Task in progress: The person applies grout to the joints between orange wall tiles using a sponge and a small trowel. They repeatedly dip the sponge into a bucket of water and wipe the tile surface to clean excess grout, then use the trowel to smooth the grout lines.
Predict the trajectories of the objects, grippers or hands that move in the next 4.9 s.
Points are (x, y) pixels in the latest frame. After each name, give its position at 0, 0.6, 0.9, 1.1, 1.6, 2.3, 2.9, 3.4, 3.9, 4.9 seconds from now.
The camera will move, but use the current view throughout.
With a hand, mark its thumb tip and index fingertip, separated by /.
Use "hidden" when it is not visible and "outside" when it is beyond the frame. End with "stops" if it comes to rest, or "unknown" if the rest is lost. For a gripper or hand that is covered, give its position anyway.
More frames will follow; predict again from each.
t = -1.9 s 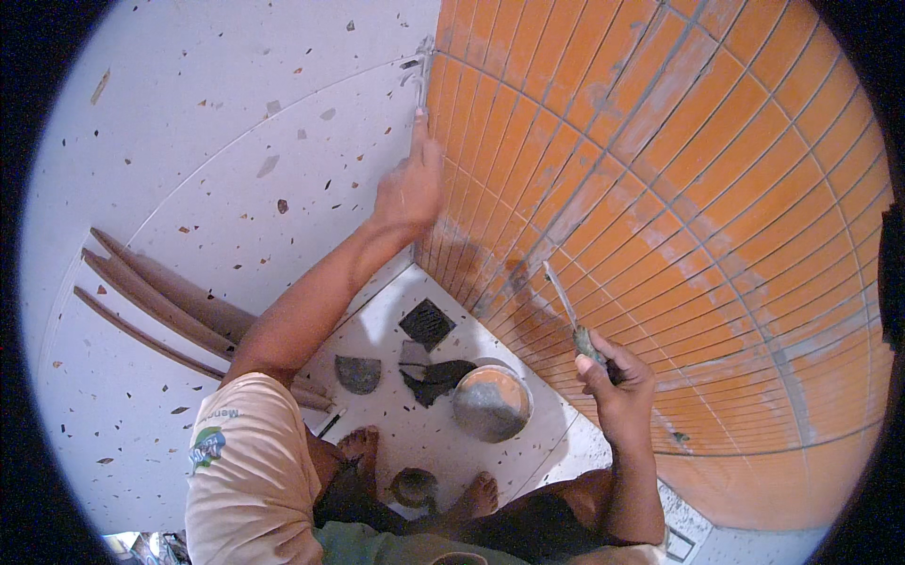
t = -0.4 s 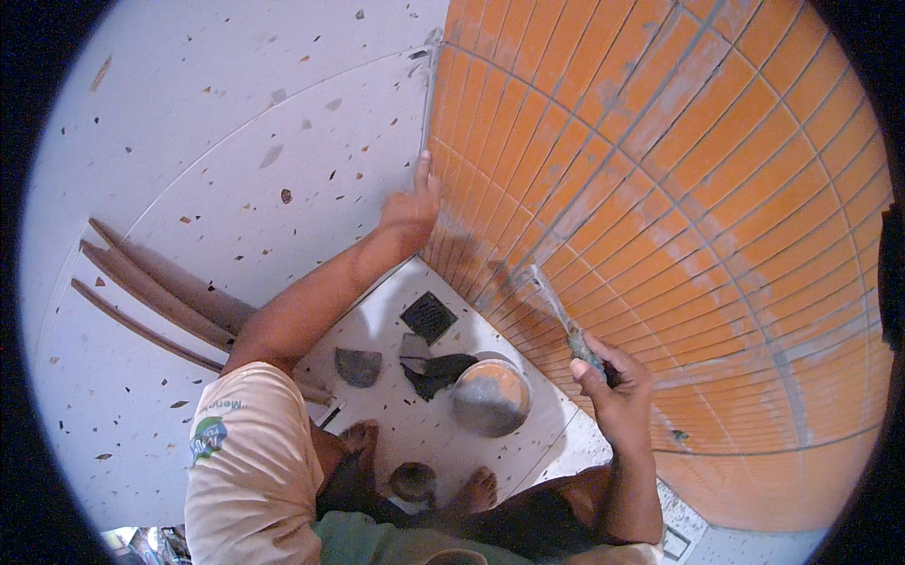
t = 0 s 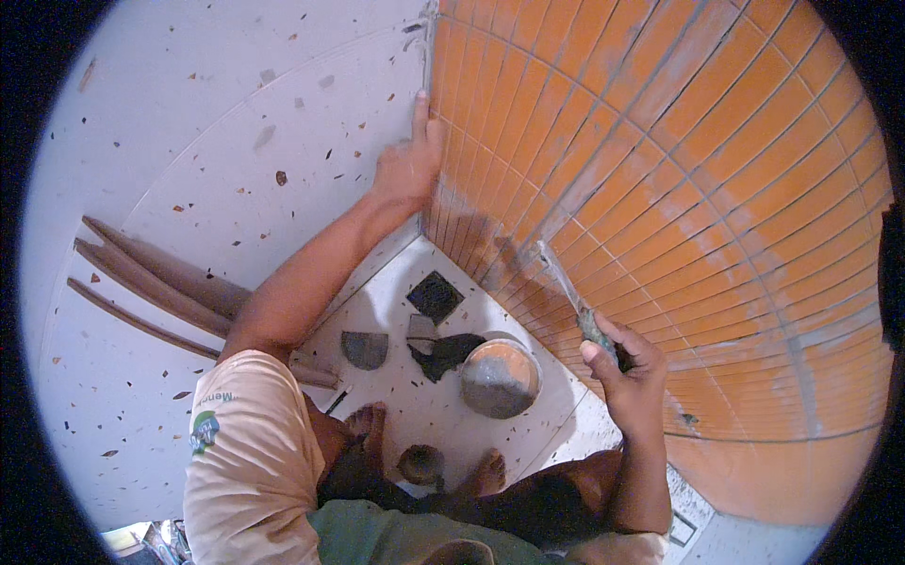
small green-handled trowel: (581, 307) (580, 309) (575, 310) (580, 311) (579, 309) (568, 314) (568, 317) (567, 316) (570, 313) (625, 278)
left hand: (422, 158)/(425, 134) (419, 231)/(424, 205) (418, 207)/(425, 178) (420, 221)/(425, 188) (424, 241)/(431, 206) (435, 165)/(433, 144) (426, 128)/(428, 105) (429, 115)/(426, 95) (437, 84)/(432, 60) (569, 143)/(584, 172)
right hand: (584, 353)/(594, 324) (584, 354)/(594, 327) (581, 355)/(590, 326) (583, 357)/(593, 326) (582, 357)/(590, 324) (573, 357)/(584, 326) (573, 359)/(583, 329) (574, 362)/(584, 331) (577, 360)/(586, 328) (625, 323)/(631, 288)

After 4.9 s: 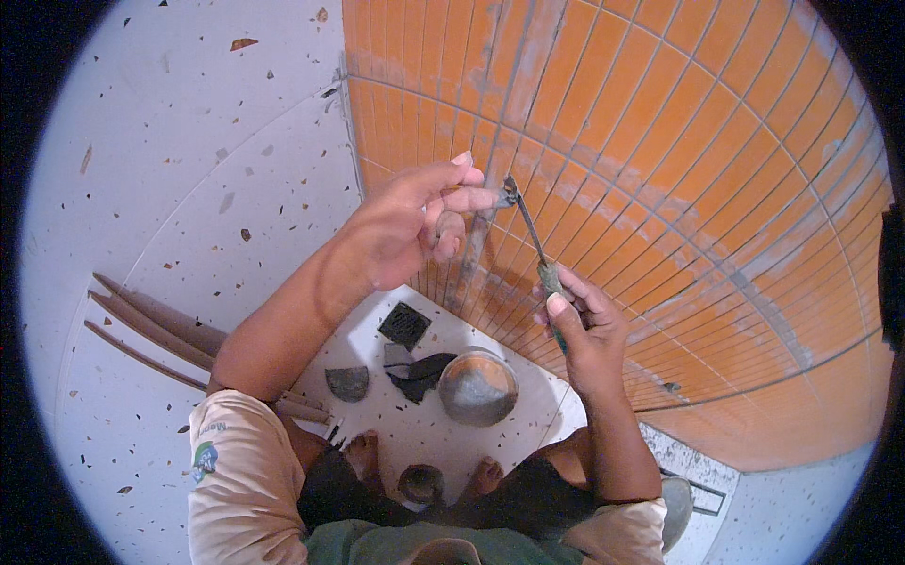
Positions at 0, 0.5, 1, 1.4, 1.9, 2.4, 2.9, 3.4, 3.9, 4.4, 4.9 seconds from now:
small green-handled trowel: (543, 263) (536, 260) (516, 272) (516, 279) (514, 278) (513, 280) (510, 281) (505, 283) stops
left hand: (454, 160)/(477, 180) (430, 145)/(449, 156) (349, 94)/(338, 57) (352, 104)/(349, 81) (351, 80)/(347, 59) (357, 104)/(350, 78) (347, 98)/(346, 72) (341, 122)/(345, 93) (363, 92)/(360, 67) (340, 46)/(341, 11) (318, 46)/(332, 14)
right hand: (549, 302)/(553, 271) (540, 303)/(551, 276) (523, 312)/(531, 283) (521, 315)/(530, 286) (523, 315)/(529, 288) (520, 317)/(527, 288) (519, 319)/(524, 289) (514, 322)/(520, 291) stops

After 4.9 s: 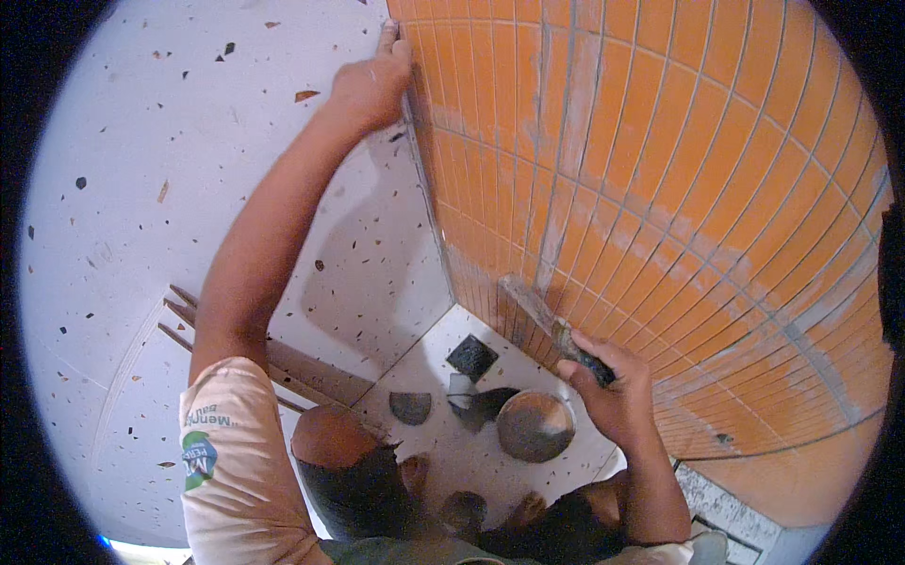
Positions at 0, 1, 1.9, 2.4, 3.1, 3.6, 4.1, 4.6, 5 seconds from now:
small green-handled trowel: (557, 332) (556, 339) (550, 420) (551, 431) (545, 432) (575, 386) (604, 304) (599, 300) (585, 298)
left hand: (382, 92)/(391, 60) (444, 272)/(441, 236) (482, 386)/(490, 365) (502, 388)/(508, 372) (504, 391)/(508, 376) (518, 321)/(508, 324) (508, 218)/(518, 242) (507, 207)/(523, 233) (462, 173)/(472, 174)
right hand: (565, 371)/(572, 339) (565, 380)/(570, 350) (569, 426)/(569, 421) (567, 434)/(567, 433) (567, 438)/(569, 435) (589, 388)/(586, 385) (626, 327)/(616, 310) (611, 333)/(612, 306) (595, 331)/(601, 304)

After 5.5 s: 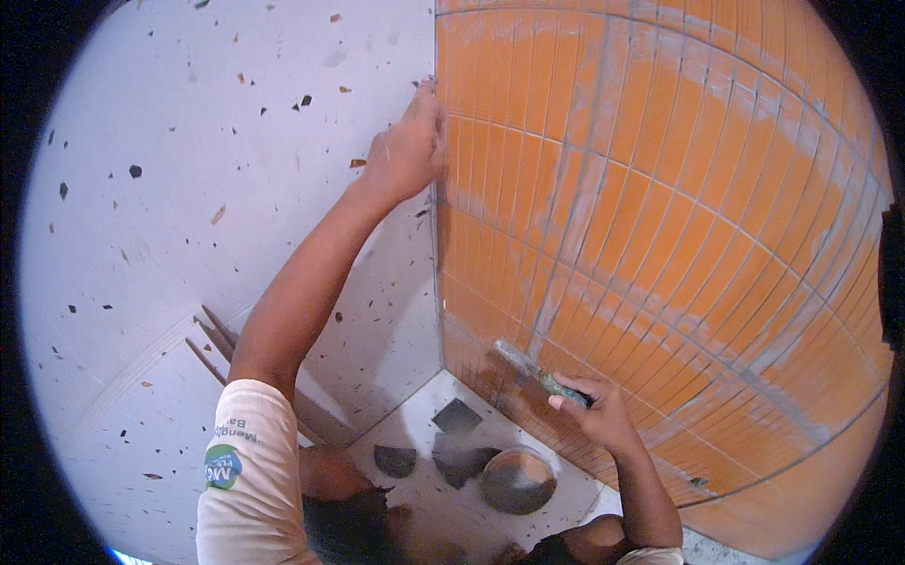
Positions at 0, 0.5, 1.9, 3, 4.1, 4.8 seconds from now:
small green-handled trowel: (544, 377) (529, 378) (499, 446) (526, 417) (515, 410) (522, 409)
left hand: (429, 135)/(432, 83) (422, 74)/(430, 27) (408, 143)/(419, 115) (445, 124)/(443, 99) (439, 159)/(438, 129) (419, 209)/(427, 178)
right hand: (554, 402)/(557, 379) (540, 404)/(542, 378) (514, 459)/(503, 445) (525, 432)/(531, 419) (518, 426)/(528, 411) (518, 424)/(527, 408)

